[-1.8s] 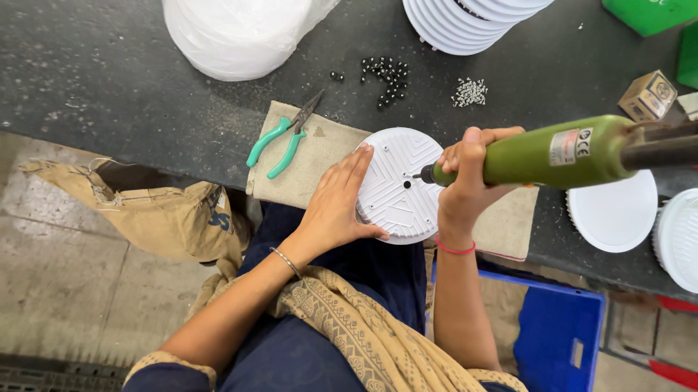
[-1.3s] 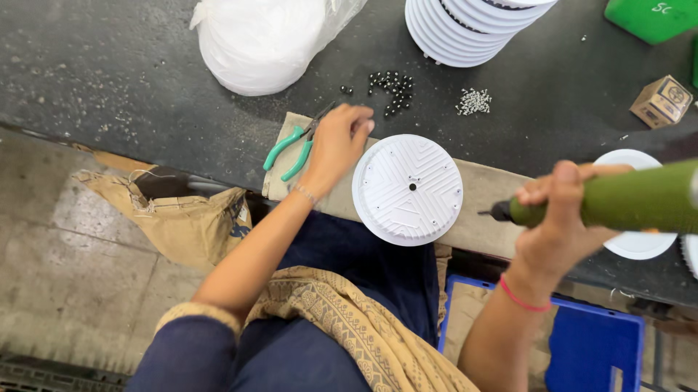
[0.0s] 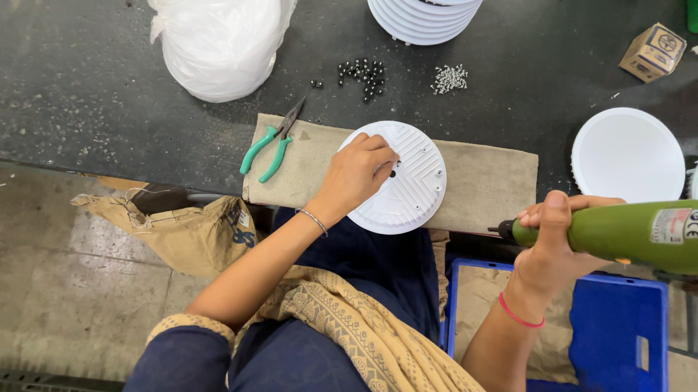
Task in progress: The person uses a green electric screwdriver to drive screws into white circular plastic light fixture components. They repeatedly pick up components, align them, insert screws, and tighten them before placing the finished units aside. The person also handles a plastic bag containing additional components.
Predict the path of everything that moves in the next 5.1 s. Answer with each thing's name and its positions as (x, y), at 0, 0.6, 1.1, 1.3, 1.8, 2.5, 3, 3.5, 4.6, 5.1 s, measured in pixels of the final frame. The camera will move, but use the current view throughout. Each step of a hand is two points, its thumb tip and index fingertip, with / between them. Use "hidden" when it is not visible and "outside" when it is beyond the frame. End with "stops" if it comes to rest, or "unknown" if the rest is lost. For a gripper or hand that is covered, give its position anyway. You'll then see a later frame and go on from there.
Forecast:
green electric screwdriver: (616, 232) (610, 226) (574, 159) (536, 125) (531, 123) (516, 120) (535, 119) (535, 118) (531, 115) (539, 120)
white round ribbed light housing: (390, 176) (390, 176) (393, 176) (394, 177) (395, 177) (396, 179) (397, 176) (397, 177) (403, 176) (404, 178)
left hand: (392, 166)/(393, 161) (371, 172)/(397, 160) (371, 183)/(399, 164) (374, 185)/(400, 164) (378, 187)/(403, 162) (382, 188)/(400, 164) (377, 177)/(383, 138) (379, 176)/(380, 136) (382, 181)/(403, 162) (384, 178)/(405, 160)
right hand: (556, 194)/(569, 211) (548, 190)/(560, 207) (501, 133)/(512, 141) (463, 109)/(476, 119) (457, 106)/(470, 116) (447, 107)/(458, 115) (465, 102)/(473, 115) (460, 102)/(467, 114) (458, 104)/(467, 112) (468, 106)/(477, 115)

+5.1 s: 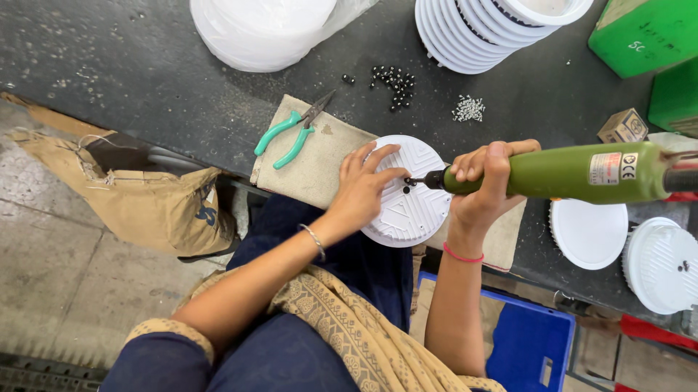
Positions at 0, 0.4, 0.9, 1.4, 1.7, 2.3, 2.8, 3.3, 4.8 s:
green electric screwdriver: (551, 173) (558, 182) (555, 179) (553, 181) (553, 179) (524, 157) (614, 140) stops
white round ribbed light housing: (401, 191) (402, 190) (401, 191) (401, 191) (402, 191) (398, 189) (397, 187) (371, 191) (404, 180)
small black plastic clip: (410, 181) (409, 182) (410, 183) (410, 182) (410, 181) (410, 181) (410, 181) (397, 192) hidden
left hand: (383, 187)/(408, 174) (394, 229)/(406, 177) (395, 229)/(406, 179) (395, 229)/(406, 178) (396, 229)/(407, 169) (395, 225)/(395, 136) (354, 228)/(354, 223) (344, 235)/(349, 212) outside
right hand: (498, 146)/(502, 155) (507, 150)/(511, 161) (500, 148)/(503, 158) (499, 148)/(500, 160) (499, 148)/(500, 160) (473, 138)/(482, 146) (513, 175)/(491, 162) (480, 186)/(450, 189) (485, 184)/(474, 181)

